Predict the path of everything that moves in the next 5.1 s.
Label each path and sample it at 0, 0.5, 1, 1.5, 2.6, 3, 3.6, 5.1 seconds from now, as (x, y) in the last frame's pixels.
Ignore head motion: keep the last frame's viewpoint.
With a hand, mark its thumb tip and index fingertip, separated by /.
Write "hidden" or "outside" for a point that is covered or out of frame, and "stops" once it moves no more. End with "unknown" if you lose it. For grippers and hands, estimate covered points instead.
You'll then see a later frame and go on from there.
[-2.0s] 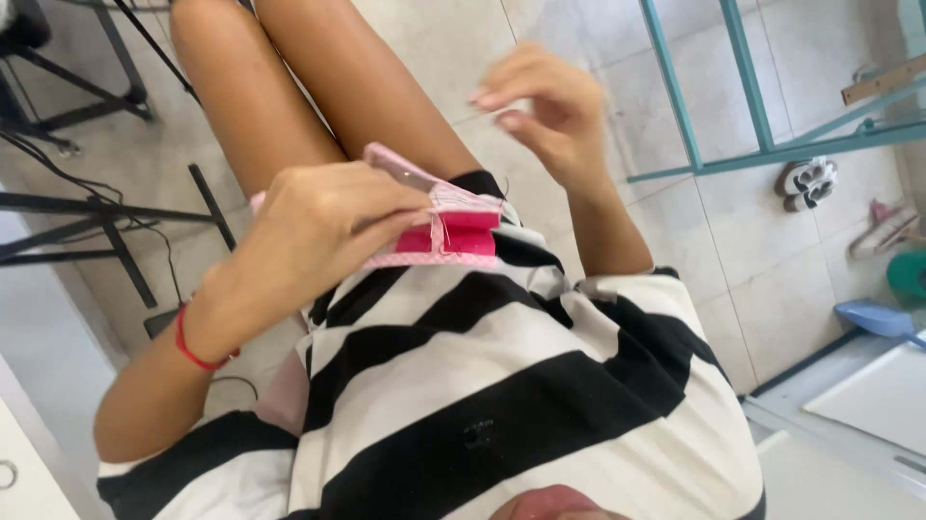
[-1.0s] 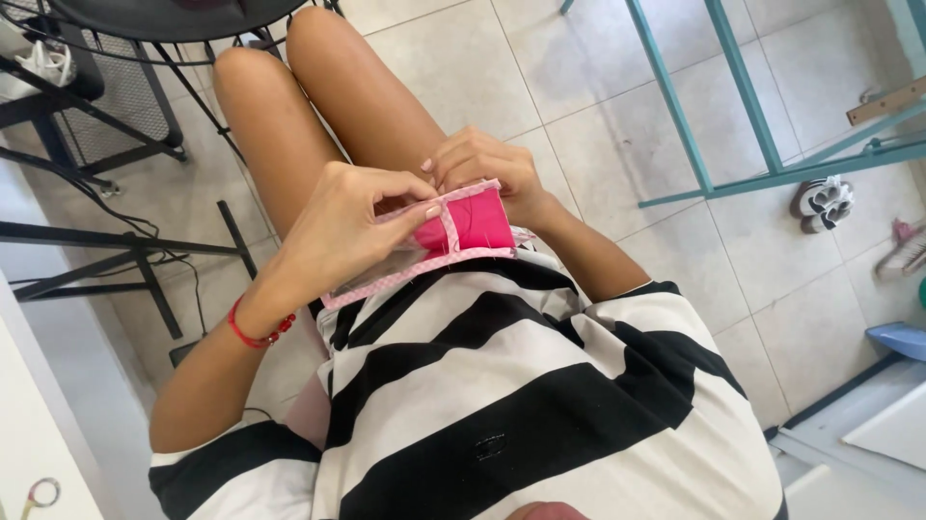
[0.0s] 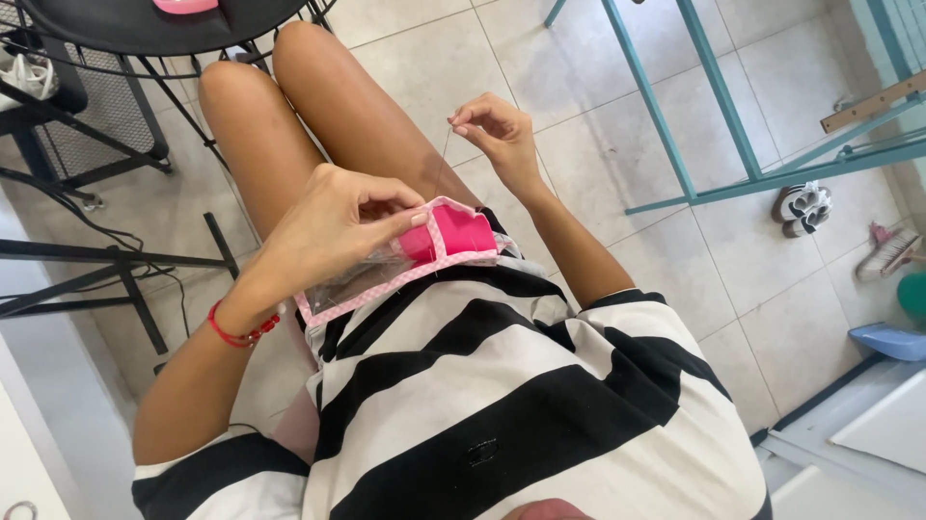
clear pouch with pink floral fabric and trim: (408, 257) (407, 252) (415, 243) (427, 240) (421, 235) (421, 232) (430, 232) (430, 235)
left hand: (415, 218)/(425, 213) (420, 210)/(428, 208) (429, 199)/(432, 195) (426, 202)/(432, 200) (426, 202)/(424, 201) (426, 199)/(427, 190) (434, 202)/(439, 193) (435, 202)/(438, 191)
right hand: (455, 131)/(458, 126) (503, 106)/(499, 102) (465, 189)/(463, 180) (472, 177)/(469, 173) (440, 175)/(442, 170) (448, 188)/(443, 180) (454, 191)/(449, 182) (453, 200)/(452, 189)

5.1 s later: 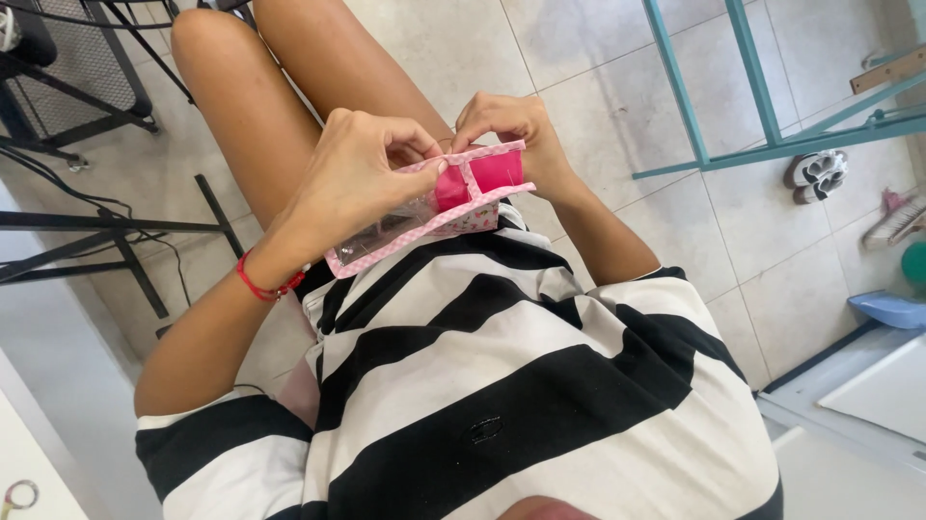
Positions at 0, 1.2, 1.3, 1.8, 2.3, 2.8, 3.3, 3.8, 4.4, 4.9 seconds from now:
clear pouch with pink floral fabric and trim: (431, 208) (435, 214) (423, 215) (384, 222) (399, 193) (440, 187) stops
left hand: (436, 172)/(441, 159) (432, 173)/(435, 171) (423, 171)/(428, 167) (362, 173)/(369, 166) (376, 141)/(380, 137) (418, 123)/(421, 109) (414, 116)/(416, 111) (417, 121)/(421, 116) (421, 115)/(424, 114) (422, 109)/(425, 108)
right hand: (457, 170)/(456, 157) (466, 139)/(463, 147) (451, 140)/(450, 151) unknown

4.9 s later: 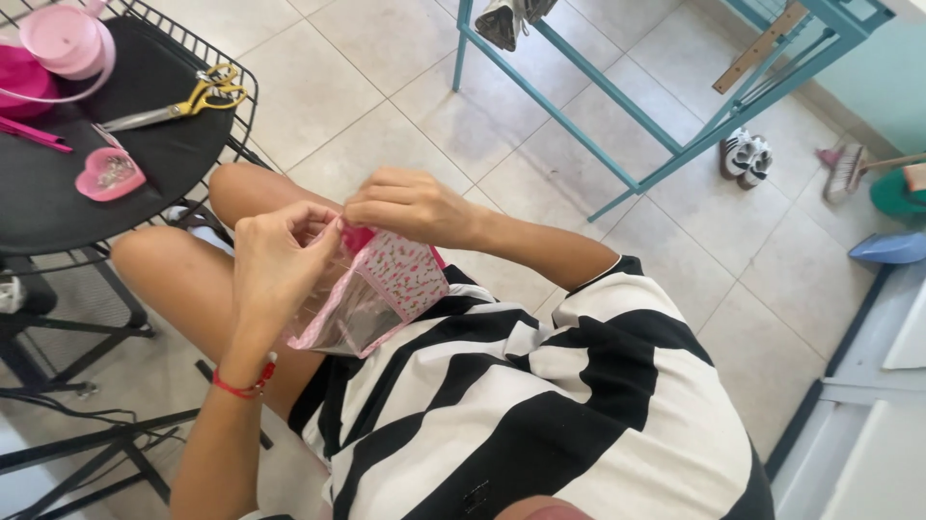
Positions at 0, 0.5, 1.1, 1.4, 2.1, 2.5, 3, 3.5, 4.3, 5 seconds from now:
clear pouch with pink floral fabric and trim: (368, 286) (369, 281) (347, 280) (346, 279) (341, 276) (352, 272) (365, 272) (364, 276) (291, 237) (349, 303)
left hand: (338, 230)/(341, 228) (342, 226)/(341, 222) (316, 240)/(318, 223) (323, 232)/(324, 228) (317, 227)/(323, 228) (333, 223)/(332, 223) (347, 223)/(343, 224) (348, 235)/(342, 234) (325, 280)/(337, 272) (345, 270)/(345, 266)
right hand: (357, 220)/(345, 218) (358, 207)/(357, 199) (354, 207)/(352, 202) (348, 206)/(348, 201) (352, 206)/(344, 204) (356, 211)/(356, 215) (356, 207)/(358, 212) (348, 213)/(360, 214) (369, 253)/(378, 259) (365, 265)/(368, 271)

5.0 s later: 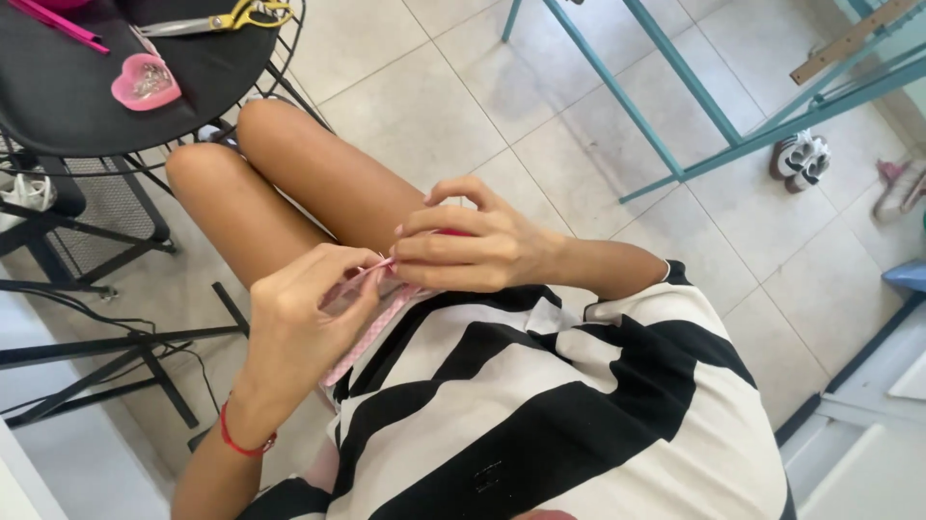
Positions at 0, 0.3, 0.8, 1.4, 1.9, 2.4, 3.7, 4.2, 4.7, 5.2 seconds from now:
clear pouch with pink floral fabric and trim: (379, 303) (380, 297) (381, 302) (391, 287) (389, 283) (392, 282) (416, 299) (429, 301) stops
sewing needle with thread: hidden hidden hidden hidden hidden hidden (407, 273) (406, 232) (427, 196) (403, 182)
left hand: (377, 263)/(378, 260) (380, 263)/(384, 260) (379, 258)/(380, 256) (374, 253)/(378, 247) (377, 249)/(376, 249) (373, 249)/(374, 249) (397, 279)/(405, 279) (406, 292)/(418, 288) (396, 301)/(402, 288) (397, 296)/(404, 282)
right hand: (402, 267)/(403, 269) (399, 263)/(398, 264) (392, 274)/(387, 271) (402, 273)/(392, 261) (405, 251)/(395, 249) (403, 255)/(395, 251) (407, 264)/(408, 269) (411, 210)/(402, 222) (431, 186)/(431, 178) (413, 180)/(403, 179)

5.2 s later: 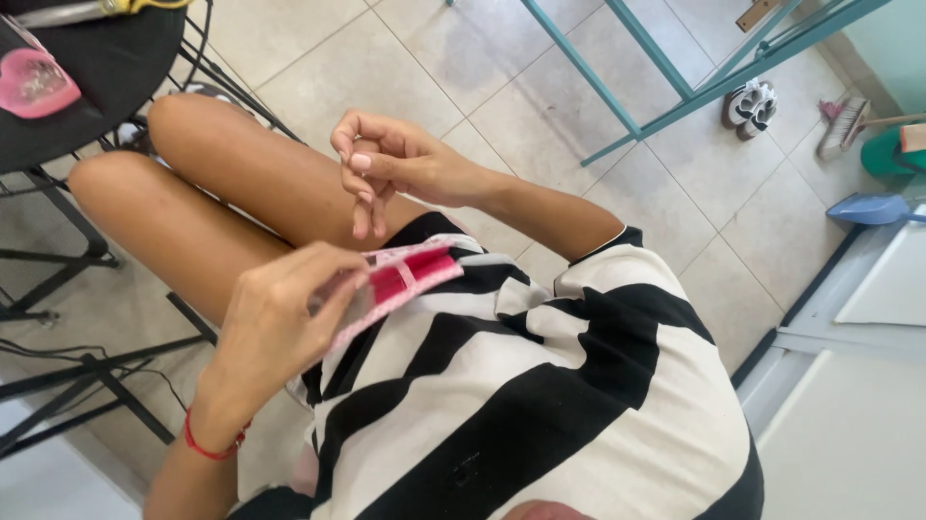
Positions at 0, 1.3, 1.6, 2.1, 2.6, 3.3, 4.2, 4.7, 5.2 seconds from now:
clear pouch with pink floral fabric and trim: (388, 286) (357, 267) (351, 265) (362, 289) (363, 296) (363, 283) (367, 279) (369, 276) (347, 282)
sewing needle with thread: (347, 163) hidden hidden (371, 233) (365, 256) (366, 243) (361, 248) (362, 251) hidden
left hand: (357, 284)/(362, 270) (317, 242)/(322, 217) (320, 241)/(324, 223) (342, 285)/(342, 278) (345, 276)/(342, 269) (345, 270)/(340, 260) (348, 263)/(343, 257) (354, 259)/(348, 250) (330, 240)/(330, 230)
right hand: (357, 160)/(348, 160) (384, 213)/(381, 203) (380, 220)/(371, 216) (372, 227)/(374, 224) (375, 241)/(364, 243) (374, 232)/(367, 233) (373, 239)/(366, 239) (379, 237)/(368, 235) (340, 243)/(335, 249)

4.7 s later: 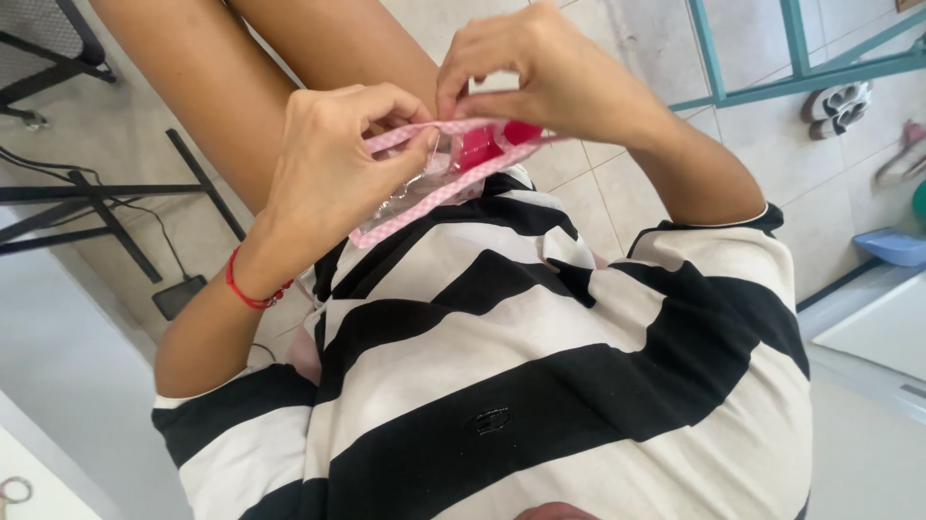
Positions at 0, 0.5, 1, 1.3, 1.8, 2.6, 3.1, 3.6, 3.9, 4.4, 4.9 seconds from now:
clear pouch with pink floral fabric and trim: (437, 168) (413, 167) (420, 137) (418, 142) (412, 135) (406, 135) (419, 140) (425, 142) (433, 128) (420, 175) (378, 154)
left hand: (428, 140)/(423, 126) (406, 107)/(410, 93) (381, 96)/(374, 86) (371, 107)/(364, 96) (371, 104)/(371, 96) (373, 91)/(369, 88) (388, 94)/(381, 89) (384, 94)/(381, 89) (372, 97)/(374, 86) (375, 159)/(385, 138) (329, 145)/(331, 132)
right hand: (459, 122)/(449, 115) (418, 115)/(412, 120) (461, 80)/(463, 78) (441, 79)/(432, 72) (428, 76)/(426, 79) (428, 88)/(416, 73) (419, 89)/(434, 75) (441, 42)/(426, 25) outside outside outside

